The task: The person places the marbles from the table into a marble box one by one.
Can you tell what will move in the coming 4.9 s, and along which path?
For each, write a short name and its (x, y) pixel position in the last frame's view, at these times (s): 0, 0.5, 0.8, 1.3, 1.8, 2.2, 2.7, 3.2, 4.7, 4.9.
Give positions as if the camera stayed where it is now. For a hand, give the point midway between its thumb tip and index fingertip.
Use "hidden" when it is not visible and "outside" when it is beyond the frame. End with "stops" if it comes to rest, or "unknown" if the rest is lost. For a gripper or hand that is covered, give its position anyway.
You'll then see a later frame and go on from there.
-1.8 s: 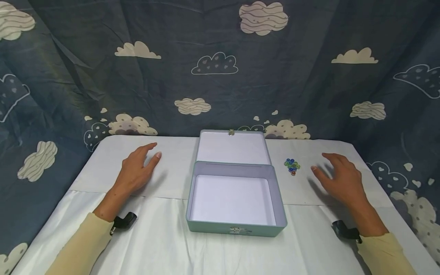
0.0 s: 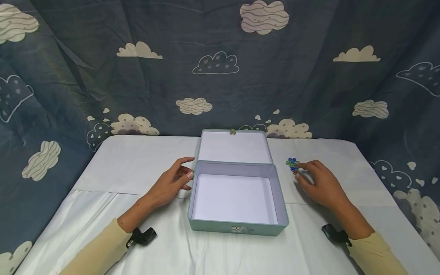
red marble: (295, 173) (295, 172) (296, 173) (295, 173) hidden hidden hidden (271, 181) (258, 196) (258, 196)
right hand: (302, 171) (301, 172) (302, 170) (300, 174) (298, 177) (295, 175) (287, 174) (275, 183) (289, 170) (293, 168)

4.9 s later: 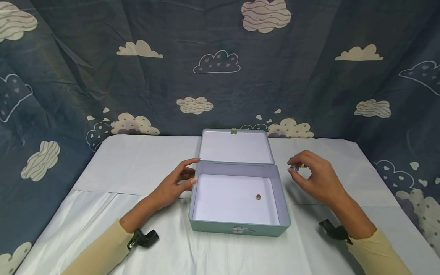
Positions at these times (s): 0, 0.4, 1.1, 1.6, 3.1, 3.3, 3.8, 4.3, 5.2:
yellow-green marble: hidden hidden (304, 166) (305, 168) (298, 171) (293, 172) (284, 175) (279, 178) (269, 186)
right hand: (294, 168) (302, 166) (308, 167) (308, 169) (302, 171) (298, 173) (289, 176) (283, 180) (274, 188)

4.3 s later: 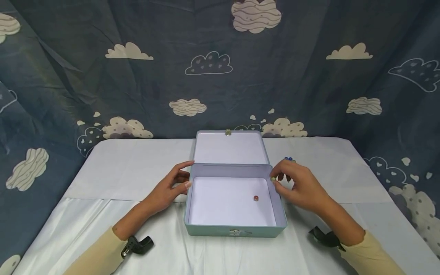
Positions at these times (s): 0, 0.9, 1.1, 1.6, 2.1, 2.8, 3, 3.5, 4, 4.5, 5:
yellow-green marble: (273, 179) (264, 187) (264, 186) (263, 187) (269, 216) stops
right hand: (278, 180) (269, 188) (269, 188) (268, 189) (268, 188) (278, 178) (285, 173) (294, 167) (299, 169) (299, 170) (300, 175)

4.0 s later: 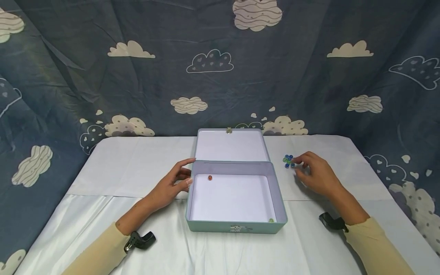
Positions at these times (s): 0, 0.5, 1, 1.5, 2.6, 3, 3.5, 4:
light blue marble: (293, 166) (293, 166) (294, 171) (295, 174) (281, 171) (274, 174) (268, 182) (259, 195)
right hand: (300, 166) (299, 168) (300, 172) (300, 175) (287, 171) (279, 174) (274, 183) (272, 185)

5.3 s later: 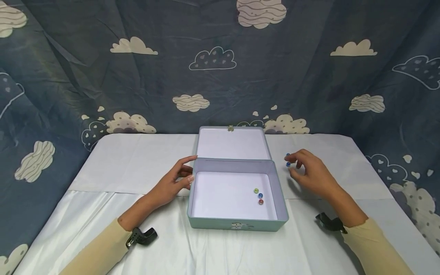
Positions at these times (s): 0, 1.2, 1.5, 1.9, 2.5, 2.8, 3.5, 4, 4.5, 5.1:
dark blue marble: (288, 164) (290, 172) (291, 174) (290, 175) (285, 172) (280, 175) (269, 184) (267, 185) (244, 216) (244, 216)
right hand: (293, 165) (295, 172) (296, 175) (295, 175) (290, 172) (286, 175) (274, 186) (272, 187) (272, 184) (290, 169)

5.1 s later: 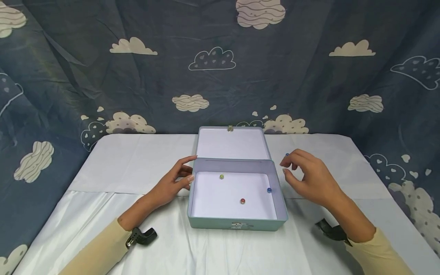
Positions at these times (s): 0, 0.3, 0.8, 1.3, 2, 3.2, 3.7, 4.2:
right hand: (289, 169) (295, 164) (297, 162) (295, 161) (295, 161) (290, 169) (287, 166) (285, 165)

